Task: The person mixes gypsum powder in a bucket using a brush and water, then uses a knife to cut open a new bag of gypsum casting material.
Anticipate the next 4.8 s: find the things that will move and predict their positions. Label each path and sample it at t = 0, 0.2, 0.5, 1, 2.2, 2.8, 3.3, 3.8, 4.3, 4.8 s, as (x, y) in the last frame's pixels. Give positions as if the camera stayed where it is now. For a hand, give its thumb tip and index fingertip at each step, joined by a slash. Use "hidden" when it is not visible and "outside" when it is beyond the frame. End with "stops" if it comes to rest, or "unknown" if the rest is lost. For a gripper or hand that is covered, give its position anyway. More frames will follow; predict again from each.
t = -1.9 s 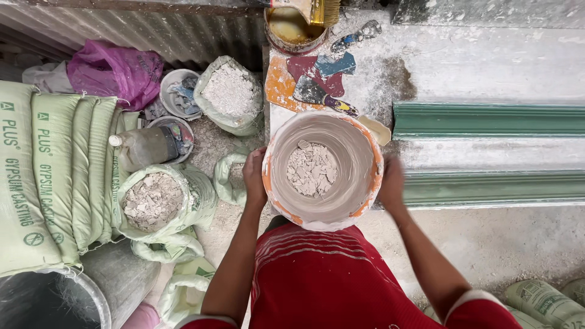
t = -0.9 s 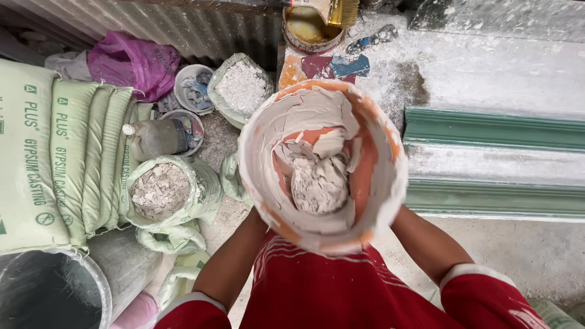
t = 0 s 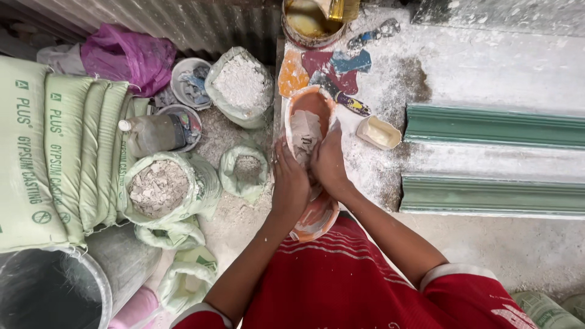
orange plastic bucket: (311, 163) (308, 163) (306, 163) (305, 164) (318, 172) (321, 183) (330, 191) (322, 176) stops
putty knife with purple and yellow handle: (339, 95) (339, 95) (339, 95) (339, 95) (339, 95) (339, 95) (339, 95) (331, 90) (329, 96) (289, 170)
left hand: (299, 171)/(283, 148) (280, 170)/(270, 152) (269, 174)/(255, 157) (268, 118)/(256, 109) (304, 143)/(291, 123) (276, 160)/(260, 137) (324, 163)/(326, 141) (301, 142)/(297, 117) (333, 143)/(318, 117) (300, 179)/(286, 156)
right hand: (321, 146)/(337, 124) (335, 151)/(348, 126) (345, 152)/(346, 125) (341, 149)/(355, 121) (350, 166)/(359, 152) (348, 152)/(332, 133) (376, 141)/(361, 138) (341, 109)/(346, 96) (347, 143)/(347, 127) (342, 131)/(334, 123)

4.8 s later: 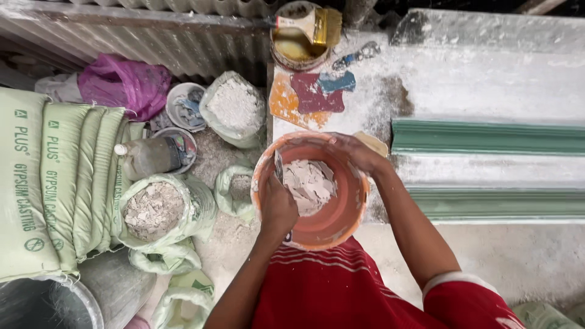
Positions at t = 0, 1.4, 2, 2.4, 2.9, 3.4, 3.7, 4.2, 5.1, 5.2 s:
orange plastic bucket: (311, 190) (307, 189) (290, 178) (293, 182) (284, 184) (285, 187) (283, 195) (290, 161) (295, 144) (295, 146)
putty knife with purple and yellow handle: (281, 183) (330, 177) (311, 166) (267, 151) (290, 164) (286, 167) (282, 180) (303, 154) (324, 181) (280, 183)
left hand: (292, 191)/(278, 170) (316, 198)/(324, 178) (287, 171)/(299, 159) (238, 180)/(245, 178) (286, 178)/(292, 174) (284, 176)/(286, 174) (272, 192)/(272, 194) (312, 151)/(309, 144) (296, 200)/(294, 196) (283, 209)/(284, 198)
right hand: (330, 144)/(323, 137) (330, 143)/(322, 138) (303, 132)/(293, 131) (288, 135)/(278, 137) (283, 147)/(274, 145) (288, 151)/(280, 148) (286, 162)/(276, 155) (308, 134)/(297, 127) (316, 114)/(309, 107) (320, 112)/(313, 105)

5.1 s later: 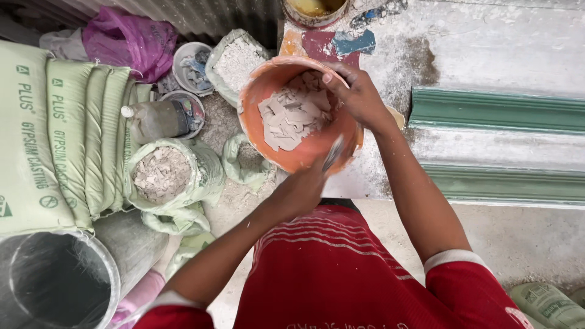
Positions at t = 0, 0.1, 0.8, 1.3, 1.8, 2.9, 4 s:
orange plastic bucket: (301, 115) (300, 118) (299, 109) (326, 109) (395, 161) (243, 166) (245, 226)
putty knife with purple and yellow handle: (330, 157) (283, 157) (297, 123) (258, 71) (305, 108) hidden (314, 146)
left hand: (300, 175)/(299, 171) (286, 184)/(288, 172) (288, 146)/(293, 141) (247, 108)/(258, 98) (319, 132)/(320, 118) (223, 181)/(224, 179) (192, 238)/(204, 227)
right hand: (325, 82)/(318, 73) (330, 79)/(323, 72) (327, 70)/(318, 66) (368, 130)/(377, 99) (444, 204)/(448, 181) (270, 169)/(259, 171) (304, 273)/(304, 261)

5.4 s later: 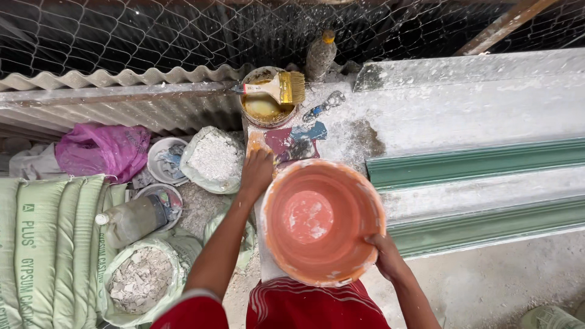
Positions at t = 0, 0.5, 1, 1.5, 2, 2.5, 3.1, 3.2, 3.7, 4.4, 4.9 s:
orange plastic bucket: (323, 222) (301, 216) (296, 223) (286, 213) (275, 207) (271, 208) (290, 216) (280, 219) (273, 223) (280, 227) (291, 222)
wide paintbrush with yellow bristles: (272, 89) (274, 88) (271, 90) (213, 122) (288, 228) (294, 233) (287, 231) (284, 231) (292, 257) (273, 243) (293, 249)
left hand: (271, 173)/(272, 165) (276, 85)/(267, 98) (286, 94)/(283, 97) (218, 122)/(211, 115) (287, 217)/(267, 193) (304, 234)/(301, 226) (291, 239)/(285, 232) (284, 231)/(279, 229) (291, 254)/(289, 244) (310, 240)/(290, 231) (305, 262)/(302, 249)
right hand: (368, 245)/(360, 229) (347, 227)/(342, 218) (343, 228)/(340, 219) (330, 224)/(327, 207) (323, 239)/(310, 200) (318, 240)/(312, 199) (331, 250)/(325, 202) (327, 255)/(318, 206) (321, 260)/(318, 220) (330, 259)/(319, 216) (340, 256)/(330, 213)

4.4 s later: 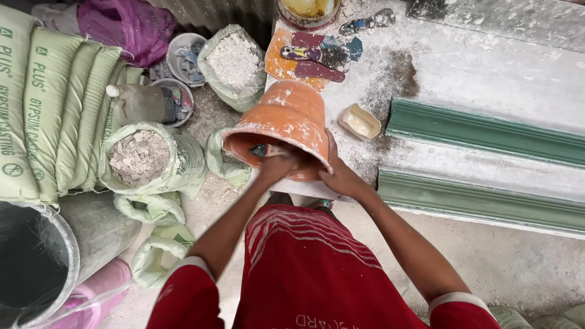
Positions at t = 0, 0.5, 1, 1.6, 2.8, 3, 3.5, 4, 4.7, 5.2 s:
orange plastic bucket: (282, 130) (295, 128) (285, 126) (293, 125) (306, 131) (303, 136) (297, 142) (293, 133) (302, 134) (340, 183)
wide paintbrush with yellow bristles: (271, 151) (289, 157) (271, 149) (283, 146) (286, 143) (304, 112) (297, 136) (269, 122) (252, 42) outside
left hand: (308, 161)/(291, 149) (297, 177)/(298, 165) (275, 148)/(265, 139) (284, 152)/(284, 143) (292, 149)/(288, 128) (308, 125)/(302, 124) (294, 123)/(298, 120) (270, 113)/(275, 107) (275, 60)/(269, 60) outside
right hand: (323, 176)/(325, 131) (335, 174)/(338, 131) (319, 175)/(319, 150) (329, 165)/(331, 127) (345, 133)/(341, 90) (329, 121)/(311, 86) (302, 108)/(289, 96) (301, 88)/(293, 80) (336, 107)/(335, 92) (398, 197)/(402, 187)

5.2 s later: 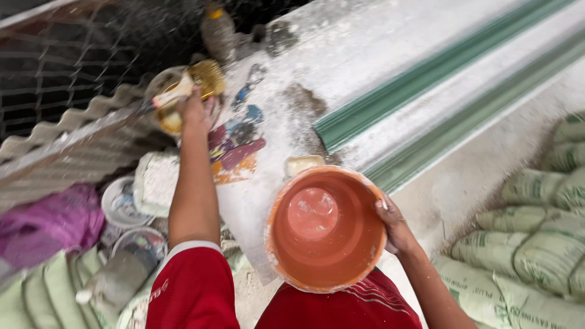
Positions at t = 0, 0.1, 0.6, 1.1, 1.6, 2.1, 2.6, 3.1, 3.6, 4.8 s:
orange plastic bucket: (326, 228) (348, 225) (444, 227) (557, 214) outside outside outside outside outside outside
wide paintbrush with yellow bristles: (186, 89) (190, 82) (205, 89) hidden hidden hidden hidden hidden hidden hidden
left hand: (196, 79)/(185, 93) (199, 83)/(182, 93) (298, 122)/(297, 117) (533, 185)/(519, 184) (571, 121)/(554, 126) outside outside outside outside outside
right hand: (375, 205)/(371, 191) (400, 209)/(395, 194) (506, 246)/(495, 229) outside/(578, 232) outside outside outside outside outside outside

